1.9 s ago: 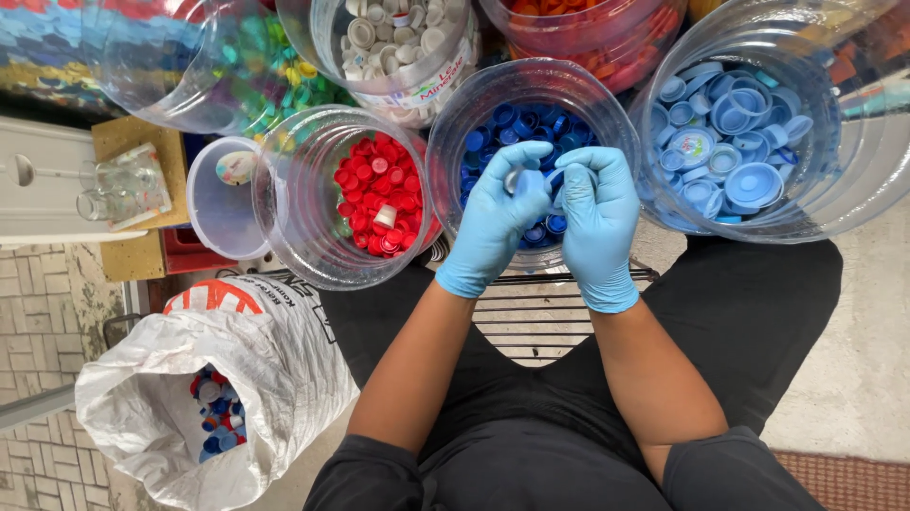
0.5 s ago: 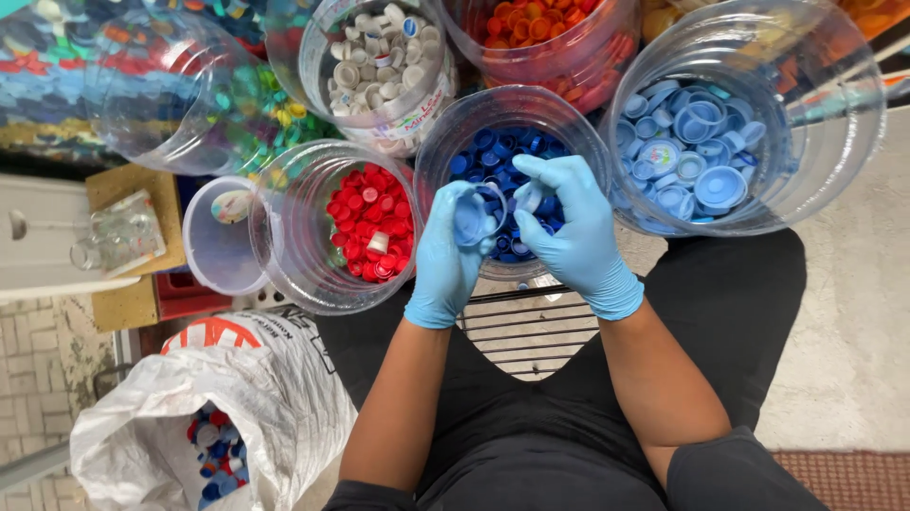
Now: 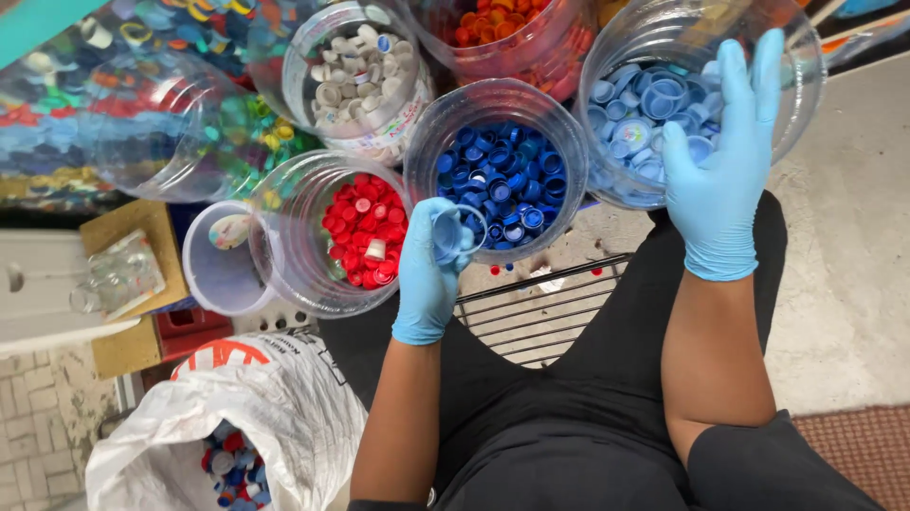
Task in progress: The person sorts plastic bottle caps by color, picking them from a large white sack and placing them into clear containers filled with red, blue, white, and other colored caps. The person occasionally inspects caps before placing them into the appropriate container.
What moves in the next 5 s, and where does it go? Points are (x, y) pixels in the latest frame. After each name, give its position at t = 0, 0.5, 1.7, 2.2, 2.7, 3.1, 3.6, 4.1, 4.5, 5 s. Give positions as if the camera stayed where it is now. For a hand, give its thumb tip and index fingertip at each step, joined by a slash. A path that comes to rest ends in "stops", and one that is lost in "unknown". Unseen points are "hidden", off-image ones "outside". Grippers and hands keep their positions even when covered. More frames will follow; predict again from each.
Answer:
large light blue lid: (455, 231) (494, 227) (753, 93) hidden hidden hidden hidden hidden hidden hidden
white bottle cap: hidden (463, 213) (474, 208) (372, 114) hidden hidden hidden hidden hidden hidden
left hand: (442, 206)/(449, 213) (484, 206)/(467, 189) (464, 196)/(485, 187) (361, 115)/(363, 95) (285, 63)/(304, 76) (191, 179)/(153, 141) (198, 458)/(198, 452) (285, 431)/(245, 416) (269, 452)/(241, 435) (249, 445)/(234, 440)
right hand: (682, 124)/(719, 58) (477, 254)/(470, 200) (731, 106)/(805, 64) (668, 132)/(736, 69) (661, 140)/(725, 77) (636, 155)/(653, 103) (450, 346)/(496, 336) (511, 292)/(530, 292) stops

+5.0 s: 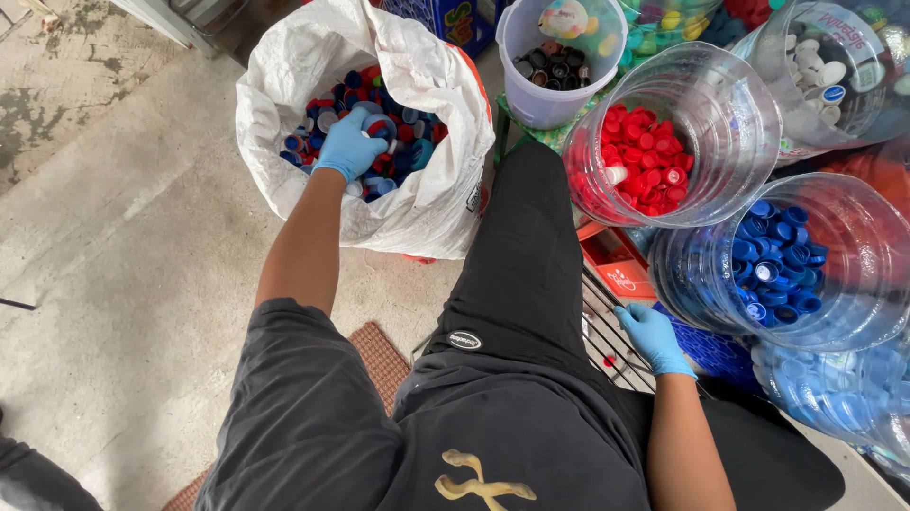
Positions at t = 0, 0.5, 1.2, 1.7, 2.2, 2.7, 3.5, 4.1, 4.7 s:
handful of red and blue caps: (377, 128) (374, 127) (366, 115) (367, 117) (361, 118) (374, 119) (369, 123) (484, 113) (656, 134)
wide light blue lid: (365, 111) (369, 112) (367, 104) (363, 101) (359, 96) (369, 102) (385, 134) hidden hidden
left hand: (385, 146)/(377, 127) (378, 118)/(371, 111) (358, 97)/(369, 90) (365, 119)/(370, 97) (356, 121)/(359, 86) (376, 115)/(370, 86) (366, 106)/(375, 85) (526, 76)/(532, 82) (732, 87)/(712, 102)

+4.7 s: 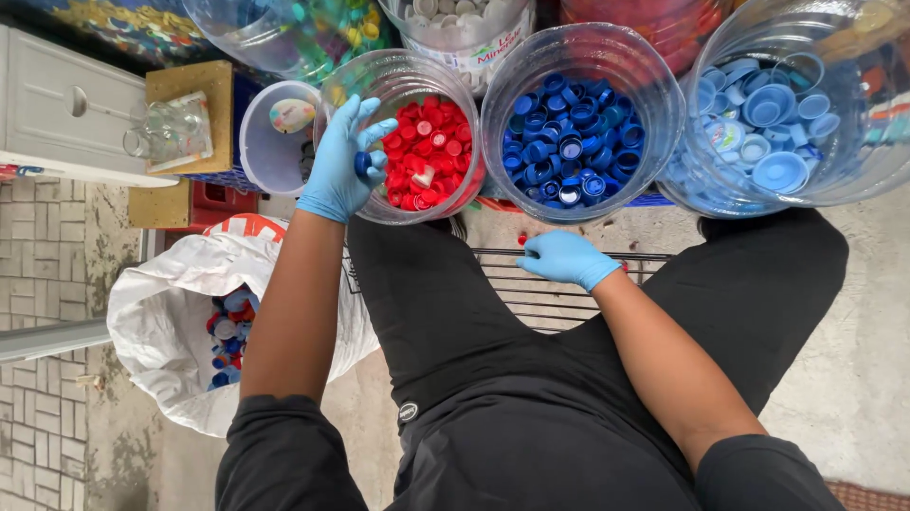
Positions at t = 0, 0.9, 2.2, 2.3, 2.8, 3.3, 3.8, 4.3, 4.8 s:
handful of mixed caps: hidden hidden (237, 329) (221, 335) (187, 357) (178, 356) (176, 353) (170, 348) (185, 318)
red bottle cap: hidden hidden (234, 323) (218, 328) (183, 346) (178, 345) (176, 343) (169, 338) (184, 304)
white bottle cap: hidden hidden hidden (217, 340) (178, 365) (170, 368) (170, 363) (164, 358) (180, 332)
left hand: (361, 96)/(381, 103) (357, 148)/(338, 91) (255, 336)/(243, 322) (241, 333)/(226, 322) (204, 344)/(189, 339) (201, 346)/(193, 335) (196, 335)/(183, 335) (192, 331)/(175, 335) (223, 298)/(204, 298)
right hand: (521, 264)/(535, 267) (527, 260)/(550, 268) (547, 257)/(558, 261) (546, 259)/(557, 264) (542, 262)/(553, 275) (547, 257)/(562, 269) (535, 257)/(551, 274) (540, 256)/(555, 271) (522, 270)/(532, 276)

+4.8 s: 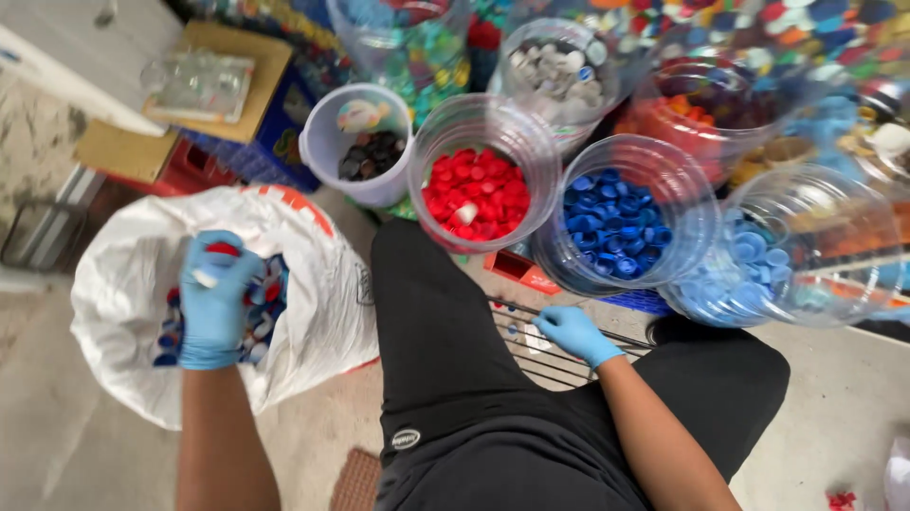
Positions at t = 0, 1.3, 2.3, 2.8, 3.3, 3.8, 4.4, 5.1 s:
handful of mixed caps: (216, 265) (591, 247) (564, 234) (566, 233) (565, 236) (576, 272) (575, 284) (589, 301)
red bottle cap: (222, 250) (619, 235) (569, 174) (532, 113) hidden hidden hidden hidden
light blue bottle cap: hidden (604, 234) (584, 228) (574, 225) (584, 238) (595, 251) (883, 205) hidden
light blue bottle cap: hidden (593, 232) (565, 228) (565, 227) (566, 230) (585, 253) (589, 260) (603, 276)
white bottle cap: (205, 278) (582, 229) (556, 228) (556, 228) (557, 229) (574, 250) (579, 256) (594, 276)
left hand: (263, 257)/(245, 251) (617, 252)/(636, 241) (590, 242)/(602, 215) (591, 238)/(596, 226) (593, 241)/(595, 230) (610, 273)/(601, 272) (614, 278)/(629, 272) (625, 299)/(623, 301)
right hand: (536, 320)/(541, 328) (618, 243)/(621, 215) (564, 175)/(572, 157) (532, 119)/(532, 104) (561, 186)/(540, 172) (579, 266)/(588, 231) (864, 210)/(877, 186) (602, 282)/(595, 253)

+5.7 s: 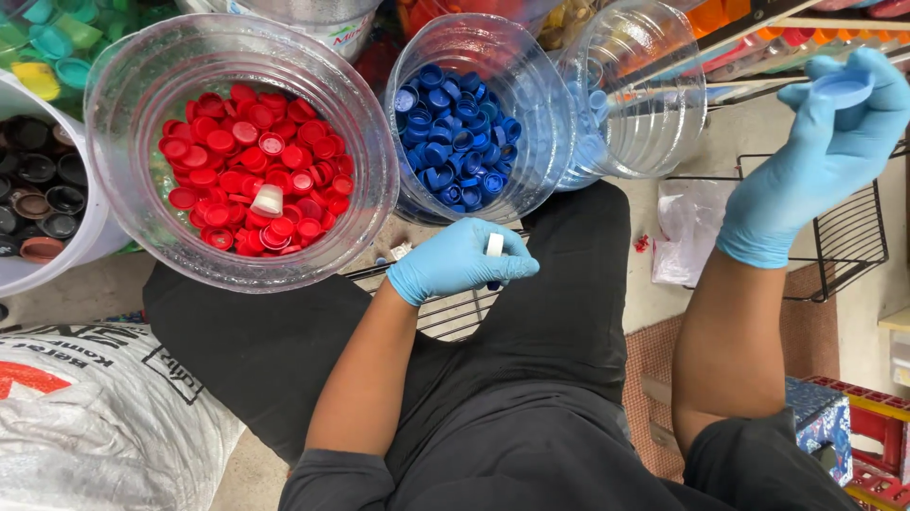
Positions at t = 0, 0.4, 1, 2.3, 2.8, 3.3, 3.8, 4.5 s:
handful of mixed caps: (493, 278) (494, 284) (498, 291) (447, 287) (455, 271) (468, 278) (455, 302) (456, 292)
light blue bottle cap: (842, 89) (771, 83) hidden hidden hidden hidden hidden hidden
white bottle cap: (495, 244) (496, 247) (511, 252) hidden hidden hidden hidden hidden
left hand: (536, 269)/(529, 276) (538, 272)/(525, 284) (544, 274)/(524, 275) (472, 234)/(473, 270) (460, 224)/(475, 242) (459, 239)/(472, 252) (434, 255)/(451, 263) (431, 249)/(446, 259)
right hand: (829, 83)/(844, 60) (790, 93)/(880, 52) (511, 266)/(518, 242) unknown

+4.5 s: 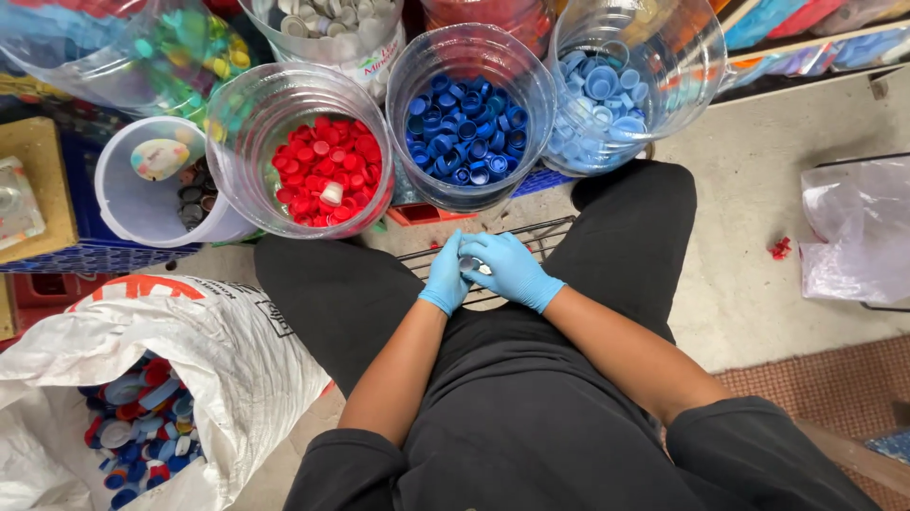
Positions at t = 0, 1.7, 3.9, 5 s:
handful of mixed caps: (476, 265) (471, 255) (435, 234) (468, 249)
left hand: (459, 229)/(473, 238) (465, 227)/(474, 219) (418, 209)/(441, 209) (469, 232)/(475, 214)
right hand: (463, 269)/(460, 254) outside unknown

